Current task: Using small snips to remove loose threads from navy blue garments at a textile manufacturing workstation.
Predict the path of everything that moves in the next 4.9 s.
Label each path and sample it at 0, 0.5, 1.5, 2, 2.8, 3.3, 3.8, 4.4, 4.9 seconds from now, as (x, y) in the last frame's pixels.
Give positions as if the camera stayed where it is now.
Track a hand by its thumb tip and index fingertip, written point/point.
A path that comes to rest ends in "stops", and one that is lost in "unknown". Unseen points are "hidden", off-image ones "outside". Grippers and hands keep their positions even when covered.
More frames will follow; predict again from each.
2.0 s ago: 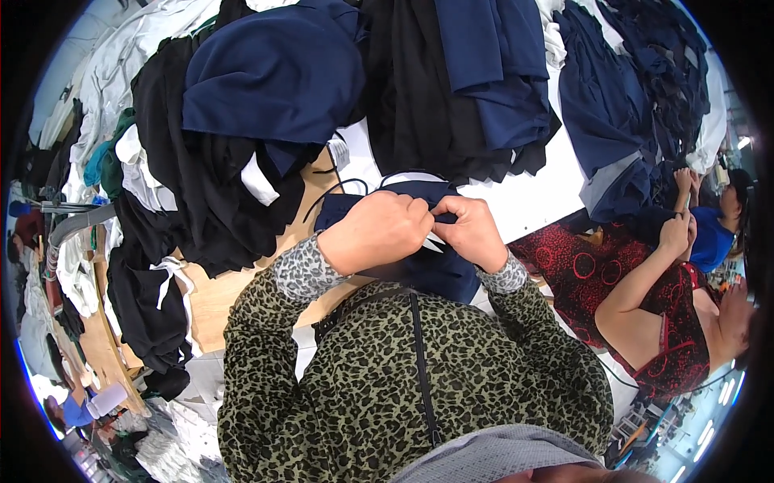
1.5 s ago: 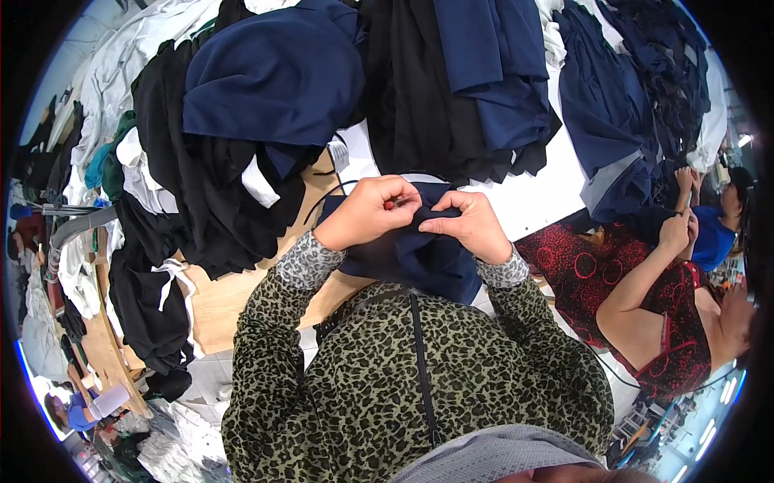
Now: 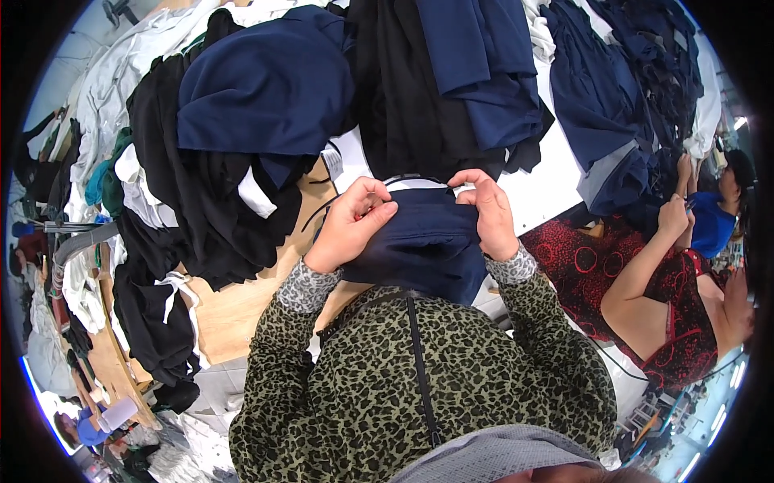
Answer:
navy blue pants: (417, 244) (417, 244) (420, 262) (421, 264) (415, 260) (418, 259) (419, 259) (411, 254) (410, 254)
small thread snips: (366, 205) (362, 217) (380, 230) (391, 229) (389, 220) (389, 223) (394, 220) (377, 213) (369, 212)
left hand: (393, 208)/(388, 203) (389, 215)/(386, 208) (410, 251)/(406, 247) (418, 242)/(411, 206) (417, 234)/(416, 223) (418, 226)/(411, 219) (419, 215)/(413, 216) (412, 213)/(414, 210) (401, 216)/(403, 201)
right hand: (481, 179)/(451, 184) (494, 181)/(455, 192) (434, 247)/(423, 221) (430, 233)/(425, 213) (424, 236)/(424, 219) (428, 232)/(430, 218) stops

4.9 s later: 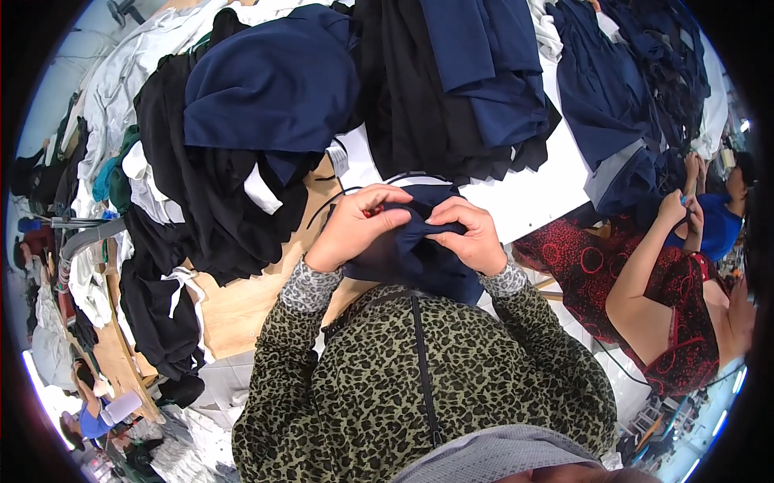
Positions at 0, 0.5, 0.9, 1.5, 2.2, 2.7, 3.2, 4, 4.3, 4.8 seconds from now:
navy blue pants: (414, 251) (415, 255) (410, 252) (407, 224) (422, 229) (430, 238) (399, 223) (410, 206) (387, 219) (406, 216)
small thread snips: (374, 209) (385, 216) (336, 207) (247, 191) hidden hidden (206, 150) (334, 149) (334, 166) (349, 221)
left hand: (405, 214)/(408, 199) (416, 234)/(419, 213) (404, 236)/(395, 223) (280, 184)/(276, 195) (315, 186)/(317, 202) (403, 188)/(415, 169) (250, 135)/(269, 105) (351, 161)/(337, 148) (335, 164)/(331, 157) (369, 219)/(367, 216)
right hand: (433, 236)/(433, 222) (436, 235)/(434, 218) (428, 246)/(428, 223) (506, 152)/(512, 171) (538, 145)/(522, 177) (450, 205)/(455, 191) (549, 206)/(528, 192) (483, 130)/(487, 122) (411, 213)/(413, 201) (416, 266)/(413, 257)

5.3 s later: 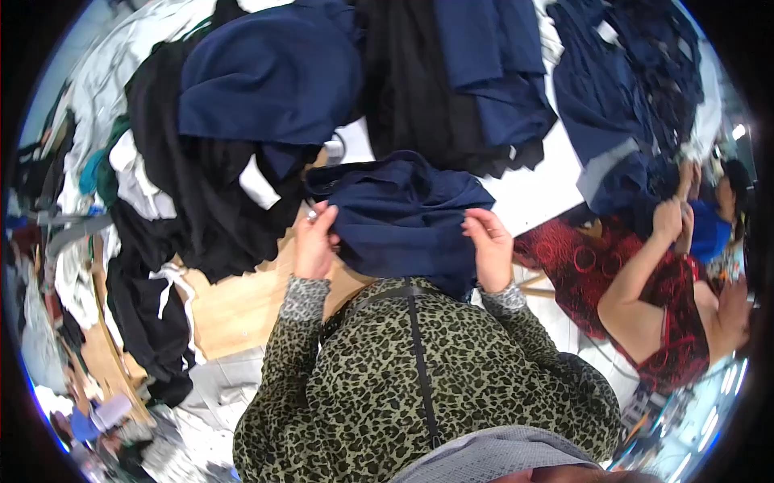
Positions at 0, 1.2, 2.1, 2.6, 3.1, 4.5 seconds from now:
navy blue pants: (405, 223) (401, 217) (371, 216) (387, 206) (389, 208) (406, 204)
small thread snips: (312, 215) (269, 204) (252, 222) (283, 212) (295, 213) (363, 194)
left hand: (334, 207)/(332, 202) (301, 202)/(296, 182) (268, 208)/(274, 208) (295, 204)/(301, 203) (313, 204)/(314, 205) (393, 192)/(395, 192)
right hand: (469, 223)/(467, 214) (465, 228)/(468, 217) (429, 187)/(417, 188) (471, 168)/(448, 167) (463, 174)/(451, 161) unknown

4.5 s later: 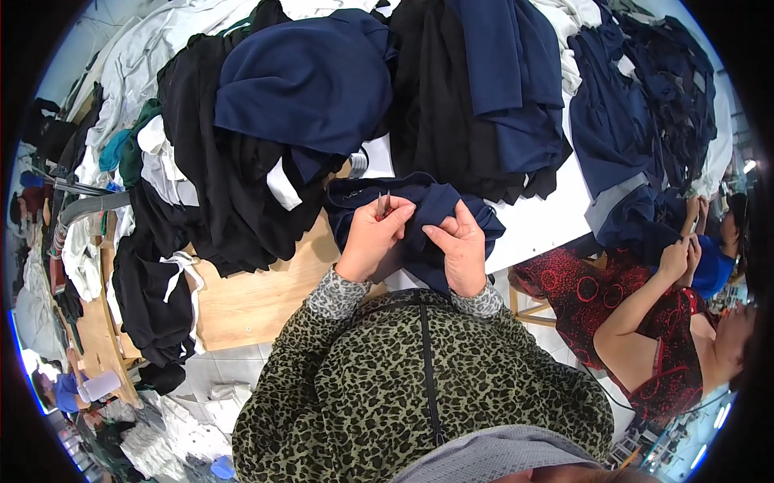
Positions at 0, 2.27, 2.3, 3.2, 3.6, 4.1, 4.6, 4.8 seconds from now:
small thread snips: (383, 206) (380, 212) (380, 212) (387, 217) (389, 225) (381, 221) (387, 219) (389, 216)
left hand: (412, 207)/(413, 208) (408, 216)/(411, 211) (408, 217)/(410, 213) (412, 222)/(410, 223) (412, 227)/(409, 217) (403, 216)/(403, 218) (415, 221)/(413, 222) (412, 217)/(409, 221)

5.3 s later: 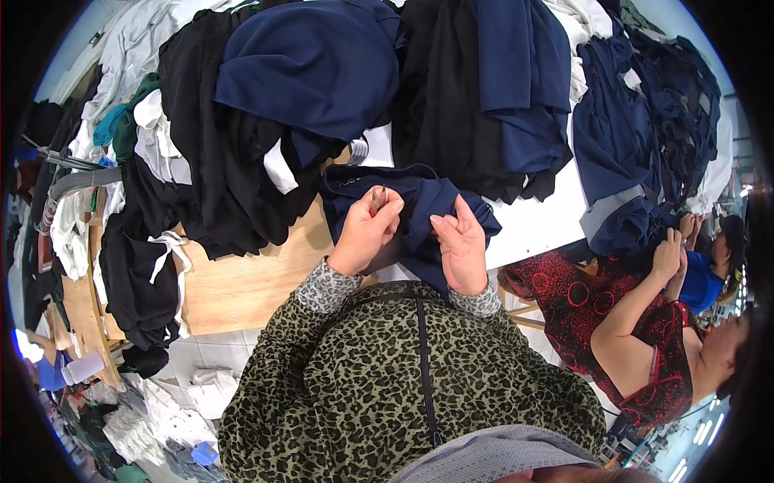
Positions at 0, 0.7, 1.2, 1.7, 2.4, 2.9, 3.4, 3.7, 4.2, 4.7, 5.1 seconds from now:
navy blue pants: (418, 217) (420, 221) (417, 234) (422, 241) (424, 242) (421, 230) (425, 230) (422, 230) (422, 231) (423, 235) (424, 239)
small thread snips: (377, 202) (387, 193) (395, 195) (413, 221) (417, 222) (395, 197) (395, 200) (395, 204) (404, 196) (416, 210) (415, 207)
left hand: (401, 203)/(399, 208) (413, 199)/(410, 203) (415, 203)/(411, 184) (408, 236)/(405, 208) (413, 236)/(410, 211) (401, 215)/(391, 186) (421, 215)/(416, 193) (421, 200)/(417, 199) (416, 209)/(407, 185) (423, 223)/(413, 199) (420, 222)/(409, 198)
right hand: (434, 220)/(452, 192) (446, 214)/(465, 188) (430, 208)/(422, 204) (439, 202)/(430, 205) (441, 203)/(432, 205) (451, 203)/(447, 185) (445, 215)/(451, 192) (441, 214)/(445, 197) (447, 205)/(448, 195) unknown

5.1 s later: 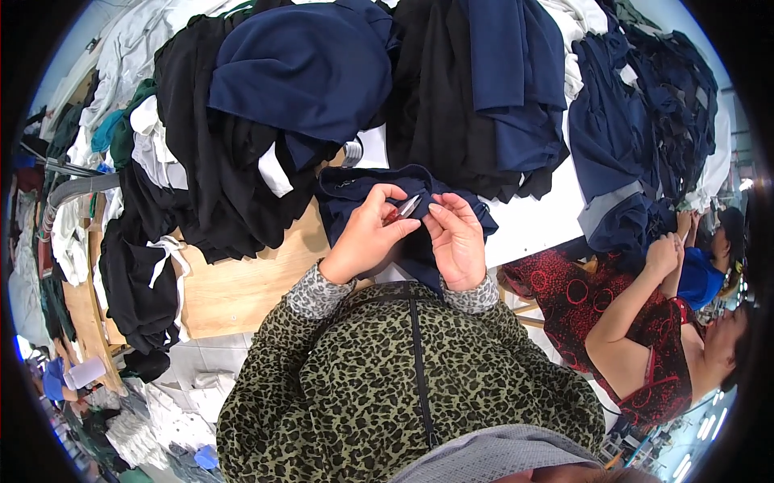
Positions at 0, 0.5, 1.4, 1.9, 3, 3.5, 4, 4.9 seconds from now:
navy blue pants: (417, 239) (417, 240) (416, 241) hidden (417, 218) (419, 219) (413, 215) (411, 217)
small thread snips: (408, 208) (409, 207) (409, 211) (409, 211) (375, 273) (363, 273) (381, 269) (384, 279)
left hand: (413, 222)/(401, 199) (417, 219)/(406, 198) (417, 225)/(404, 199) (418, 225)/(404, 200) (385, 252)/(394, 245) (375, 247)/(378, 245) (389, 244)/(392, 241) (390, 257)/(393, 253)

